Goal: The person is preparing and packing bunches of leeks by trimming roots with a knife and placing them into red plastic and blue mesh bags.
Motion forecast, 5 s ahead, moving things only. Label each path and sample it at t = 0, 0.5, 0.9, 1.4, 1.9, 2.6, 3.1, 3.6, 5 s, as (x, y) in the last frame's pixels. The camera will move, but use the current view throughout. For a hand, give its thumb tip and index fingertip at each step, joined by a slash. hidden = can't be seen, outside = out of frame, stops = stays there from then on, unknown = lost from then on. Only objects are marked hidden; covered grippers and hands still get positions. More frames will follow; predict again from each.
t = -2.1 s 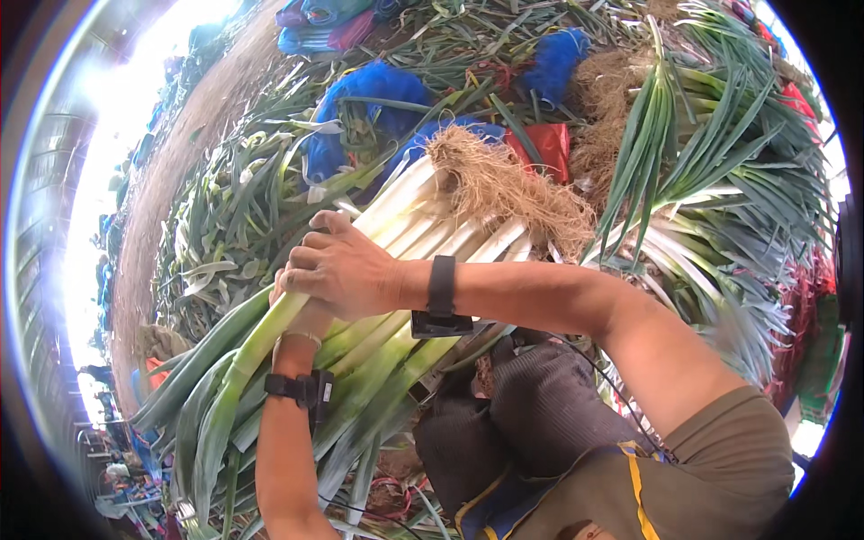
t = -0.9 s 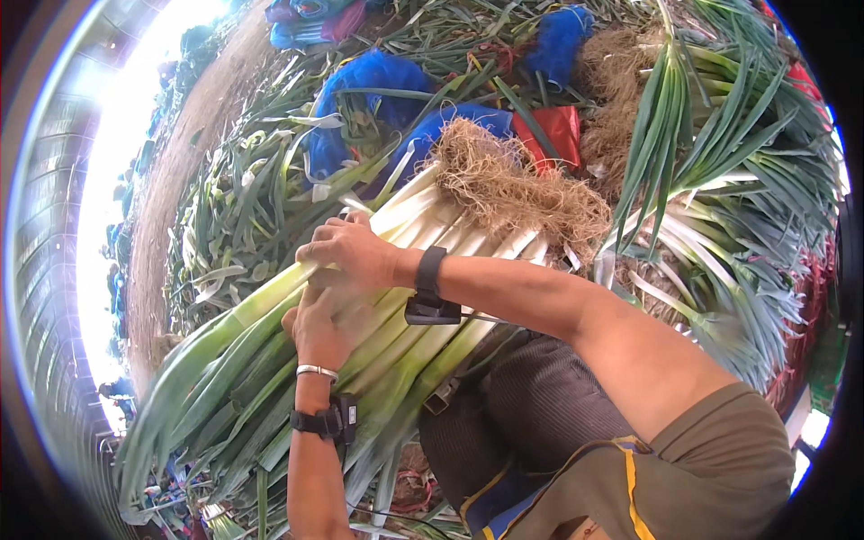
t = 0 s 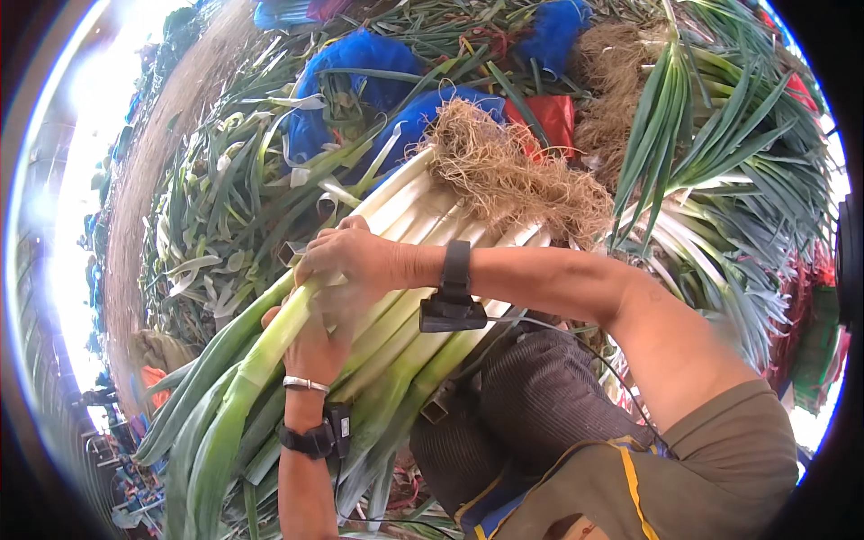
single leek: (297, 308) (305, 330) (302, 274) (299, 274) (301, 264) (314, 256) (295, 221) (299, 241) (280, 276)
left hand: (350, 313)/(321, 288) (344, 311)/(326, 288) (351, 313)/(320, 278) (346, 315)/(319, 281) (342, 308)/(320, 284) (339, 304)/(316, 277) (320, 287)/(288, 260) (327, 297)/(301, 255) (335, 302)/(296, 288)
right hand: (323, 312)/(306, 287) (331, 325)/(312, 299) (328, 274)/(320, 252) (327, 268)/(316, 247) (338, 262)/(312, 247) (352, 246)/(339, 218) (327, 208)/(311, 185) (323, 244)/(309, 218) (303, 271)/(310, 244)

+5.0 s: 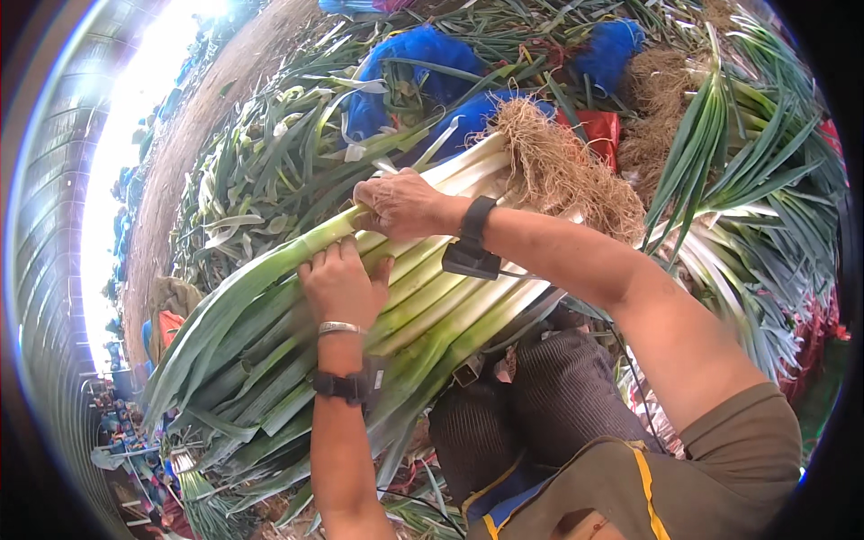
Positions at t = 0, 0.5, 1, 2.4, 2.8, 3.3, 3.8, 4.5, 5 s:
left hand: (384, 262)/(348, 243) (386, 278)/(351, 253) (372, 274)/(350, 262) (333, 232)/(318, 256) (335, 231)/(319, 253) (321, 233)/(312, 248) (252, 299)/(259, 294) (222, 318)/(234, 324) (220, 330)/(219, 318)
right hand: (359, 227)/(369, 206) (363, 238)/(378, 221) (360, 236)/(372, 215) (431, 192)/(440, 183) (450, 171)/(454, 168) stops

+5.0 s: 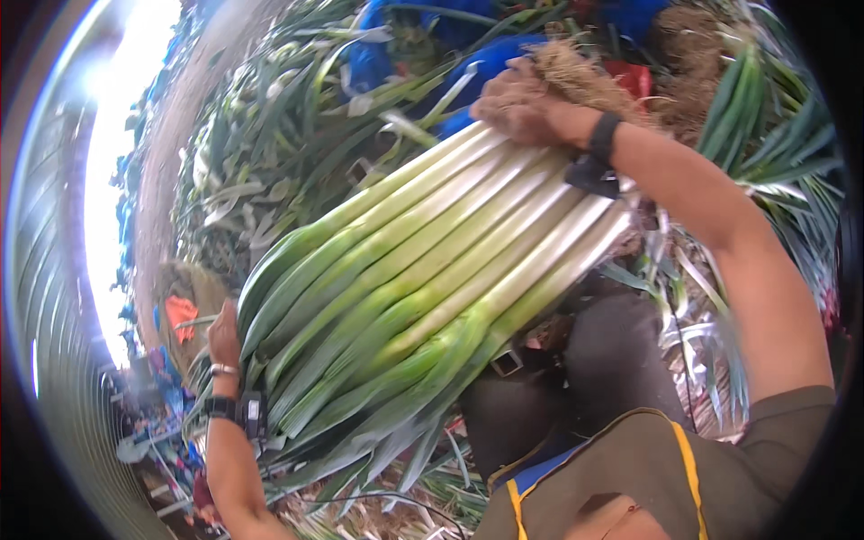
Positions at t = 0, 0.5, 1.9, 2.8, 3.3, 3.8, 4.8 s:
left hand: (236, 309)/(233, 295) (356, 187)/(366, 161) (478, 309)/(484, 263) (463, 291)/(467, 256) (471, 283)/(471, 245) (467, 347)/(468, 312) (499, 415)/(491, 412)
right hand: (494, 114)/(487, 114) (484, 113)/(476, 107) (671, 132)/(661, 122) (574, 308)/(563, 298) (687, 374)/(686, 371) (656, 353)/(654, 339) (701, 346)/(699, 337)

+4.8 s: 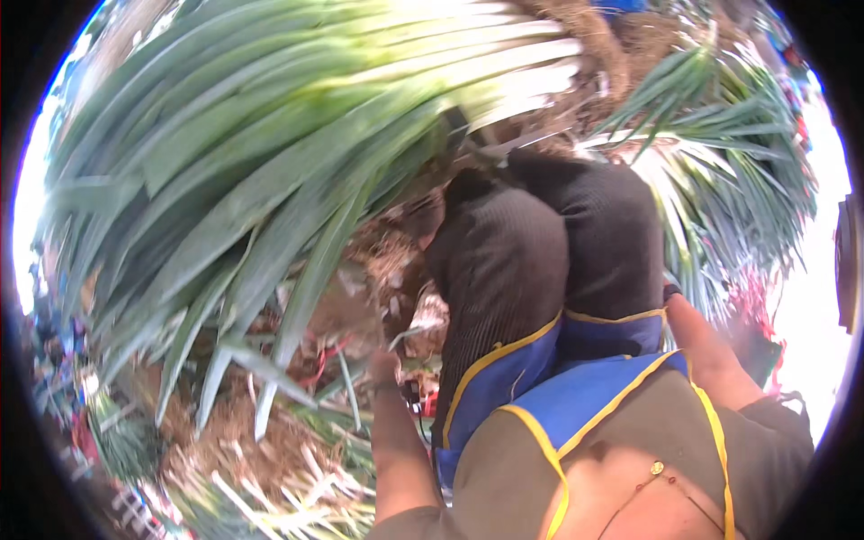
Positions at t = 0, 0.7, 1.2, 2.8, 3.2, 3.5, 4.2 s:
long knife with red-wrapped handle: hidden (373, 320) (366, 395) (724, 185) (709, 176) (728, 182) (678, 193)
left hand: (390, 350)/(381, 347) (383, 365)/(377, 367) (377, 454)/(377, 448) (148, 251)/(179, 257) (181, 247)/(188, 268) (183, 300)/(195, 296) (274, 153)/(269, 140)
right hand: (618, 281)/(615, 275) (633, 247)/(631, 236) (680, 260)/(666, 238) (693, 225)/(660, 201) (681, 217)/(644, 193) (698, 223)/(666, 197) (677, 236)/(665, 217)

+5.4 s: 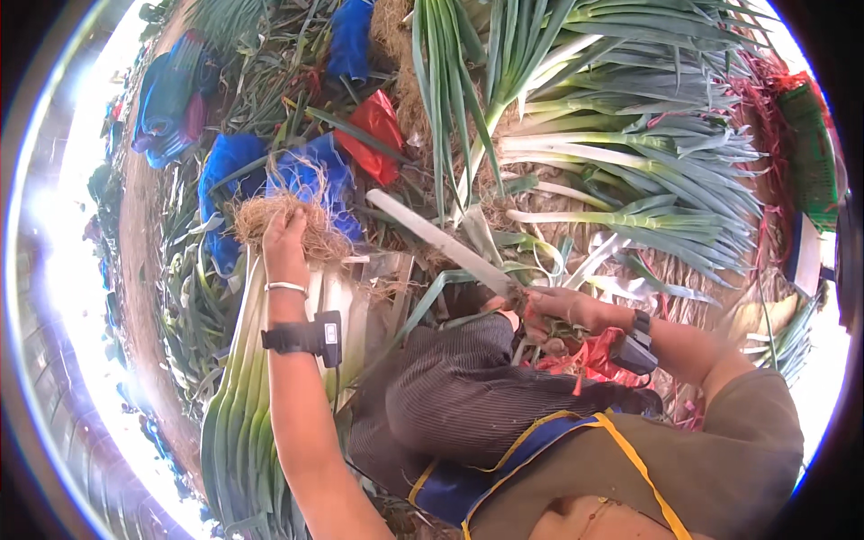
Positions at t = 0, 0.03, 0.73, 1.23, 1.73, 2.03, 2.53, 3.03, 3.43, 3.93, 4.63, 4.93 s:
long knife with red-wrapped handle: (475, 266) (471, 265) (387, 287) (340, 275) (372, 284) (352, 287) (308, 274) (277, 254) (295, 249) (327, 271) (320, 281) (301, 276)
clump of leek roots: hidden hidden hidden hidden hidden hidden hidden hidden hidden (289, 211) (268, 188) (273, 192)
left hand: (300, 207)/(303, 199) (301, 206)/(304, 199) (322, 181)/(326, 190) (286, 162)/(296, 169) (324, 239)/(276, 186) (302, 197)/(302, 203) (289, 190)/(297, 193) (262, 185)/(266, 194) (229, 177)/(239, 177) (299, 236)/(242, 185) (253, 195)/(250, 189) (255, 190)/(258, 181)
right hand: (530, 297)/(516, 309) (527, 296)/(514, 311) (415, 301)/(408, 326) (335, 281)/(344, 297) (391, 310)/(395, 323) (368, 319)/(372, 328) (304, 289)/(307, 305) (277, 267)/(276, 270) (286, 263)/(294, 278) (329, 302)/(341, 315) (323, 317)/(339, 329) (302, 308)/(301, 320)

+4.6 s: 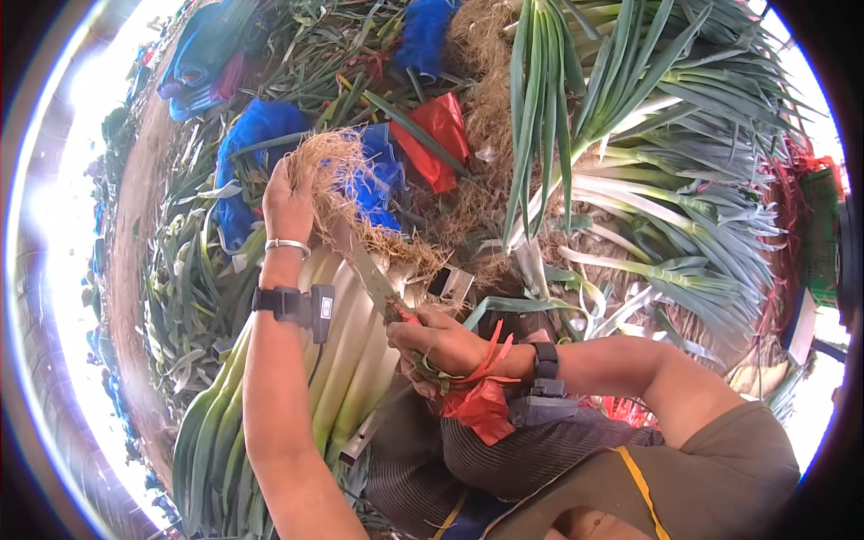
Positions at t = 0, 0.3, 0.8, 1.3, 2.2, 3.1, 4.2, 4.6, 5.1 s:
long knife with red-wrapped handle: (375, 286) (345, 276) (298, 242) (350, 166) (553, 286) hidden (551, 294) stops
red plastic bag: (432, 140) (432, 140) (432, 140) (432, 140) (432, 140) (432, 140) (432, 140) (429, 135) (368, 80)
clump of leek roots: (328, 162) (332, 169) (310, 168) (303, 53) hidden hidden hidden hidden hidden
left hand: (307, 167)/(302, 158) (310, 161)/(313, 153) (288, 160)/(298, 152) (271, 97)/(251, 79) (284, 216)/(262, 190) (286, 338)/(256, 307) (290, 356)/(256, 322) unknown
right hand: (385, 332)/(398, 348) (349, 315)/(343, 329) (291, 247)/(291, 264) (364, 203)/(375, 211) (590, 335)/(593, 320) (337, 334)/(317, 296) (431, 167)/(434, 173) (404, 164)/(405, 161) (440, 68)/(440, 68)

